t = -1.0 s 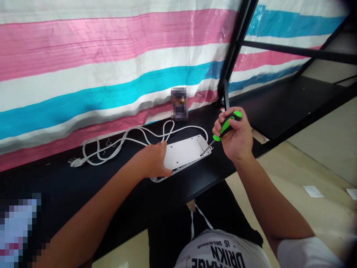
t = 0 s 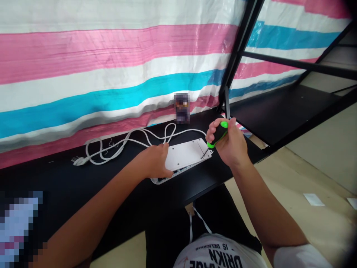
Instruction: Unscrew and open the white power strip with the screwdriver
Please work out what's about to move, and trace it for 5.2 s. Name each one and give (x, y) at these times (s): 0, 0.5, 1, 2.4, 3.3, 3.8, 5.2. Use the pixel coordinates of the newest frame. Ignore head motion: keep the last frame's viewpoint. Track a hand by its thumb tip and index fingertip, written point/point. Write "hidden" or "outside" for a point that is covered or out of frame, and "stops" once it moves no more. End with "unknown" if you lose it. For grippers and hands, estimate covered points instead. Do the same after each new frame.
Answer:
green and black screwdriver: (215, 139) (219, 137) (227, 120) (220, 144) (210, 147) stops
white power strip back cover: (181, 156) (182, 156) (181, 154) (158, 151) (156, 153) stops
left hand: (171, 173)/(166, 154) (171, 172)/(167, 155) (168, 170)/(164, 154) (142, 171)/(138, 151) (138, 172)/(137, 151) (138, 173)/(137, 153) (138, 174)/(137, 156)
right hand: (234, 116)/(217, 127) (243, 110)/(218, 127) (257, 87)/(232, 113) (223, 150)/(221, 143) (213, 157)/(211, 155) (213, 157)/(212, 156) (210, 156)/(211, 157)

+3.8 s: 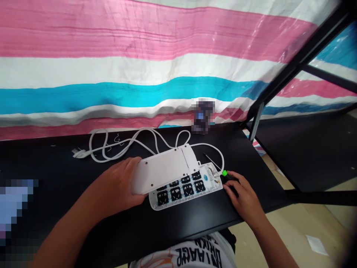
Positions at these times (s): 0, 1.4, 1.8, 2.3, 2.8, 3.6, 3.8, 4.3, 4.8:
white power strip back cover: (163, 169) (162, 170) (162, 169) (161, 169) (158, 167) (157, 165) (158, 163) (160, 167) (165, 172)
left hand: (139, 188)/(143, 164) (138, 191)/(142, 167) (138, 189)/(141, 165) (139, 190)/(141, 167) (138, 187)/(139, 165) (136, 186)/(136, 166) (137, 186)/(136, 164) (136, 186)/(139, 162) (137, 191)/(144, 163)
right hand: (226, 187)/(225, 185) (223, 184)/(224, 185) (232, 181)/(235, 185) (215, 161)/(218, 161) (192, 166)/(190, 167) (191, 167)/(187, 167) (195, 162)/(192, 159) (190, 161)/(191, 154) (193, 159)/(189, 160)

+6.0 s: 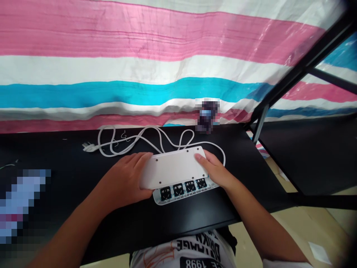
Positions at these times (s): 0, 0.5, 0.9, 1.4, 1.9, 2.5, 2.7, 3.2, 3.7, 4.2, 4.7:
white power strip back cover: (172, 168) (172, 165) (172, 164) (172, 166) (173, 166) (173, 161) (173, 159) (175, 157) (176, 152) stops
left hand: (146, 183)/(154, 158) (150, 179)/(153, 150) (149, 176)/(151, 149) (152, 177)/(153, 149) (152, 177)/(154, 149) (154, 175)/(154, 147) (154, 175)/(153, 147) (156, 174)/(150, 143) (152, 163)/(144, 138) (153, 161)/(144, 138) (153, 159)/(144, 139)
right hand: (195, 155)/(188, 155) (198, 152)/(191, 153) (197, 156)/(192, 153) (195, 159)/(191, 158) (194, 160)/(191, 158) (191, 156)/(191, 152) (191, 154)/(190, 149) (198, 151)/(196, 148) (200, 149)/(200, 146) stops

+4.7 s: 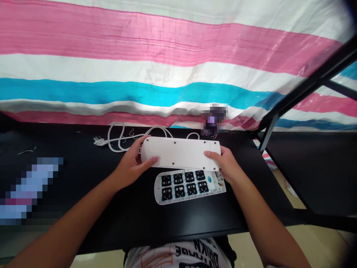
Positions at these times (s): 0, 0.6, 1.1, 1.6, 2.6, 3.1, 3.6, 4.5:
white power strip back cover: (180, 153) (180, 153) (181, 152) (182, 153) (184, 155) (181, 154) (166, 164) (124, 163)
left hand: (158, 158)/(151, 137) (149, 148)/(150, 138) (139, 141)/(149, 140) (144, 147)/(150, 143) (141, 145)/(150, 146) (137, 141)/(146, 144) (155, 187)/(156, 145) (80, 182)/(83, 173)
right hand: (204, 153)/(204, 149) (205, 152)/(204, 148) (207, 152)/(206, 149) (208, 152)/(207, 148) (208, 153)/(207, 149) (205, 152)/(204, 149) (182, 160)/(180, 157) (148, 159)/(147, 153)

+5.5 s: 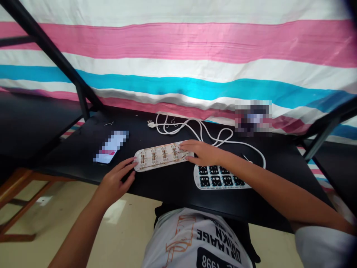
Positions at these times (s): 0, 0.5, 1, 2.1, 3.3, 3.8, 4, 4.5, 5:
left hand: (134, 173)/(138, 164) (164, 163)/(162, 146) (188, 164)/(193, 146) (219, 185)/(231, 160) (221, 184)/(231, 161) stops
right hand: (187, 158)/(178, 149) (228, 146)/(223, 144) (243, 159)/(240, 161) (245, 172)/(241, 172) (245, 172)/(240, 171) (242, 171)/(242, 171) (242, 172)/(241, 172) (241, 167)/(238, 169) (241, 169)/(240, 169)

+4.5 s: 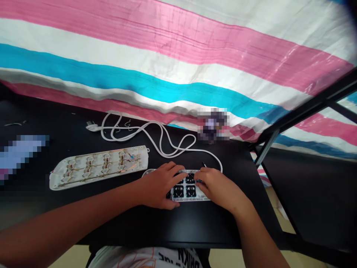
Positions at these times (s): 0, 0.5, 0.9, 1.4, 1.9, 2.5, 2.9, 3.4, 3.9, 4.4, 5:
right hand: (198, 183)/(195, 185) (199, 184)/(198, 184) (199, 185)/(198, 185) (198, 182)/(198, 186) (201, 190)/(200, 188) (198, 183)/(198, 185) (199, 184)/(201, 189) (201, 184)/(201, 190) stops

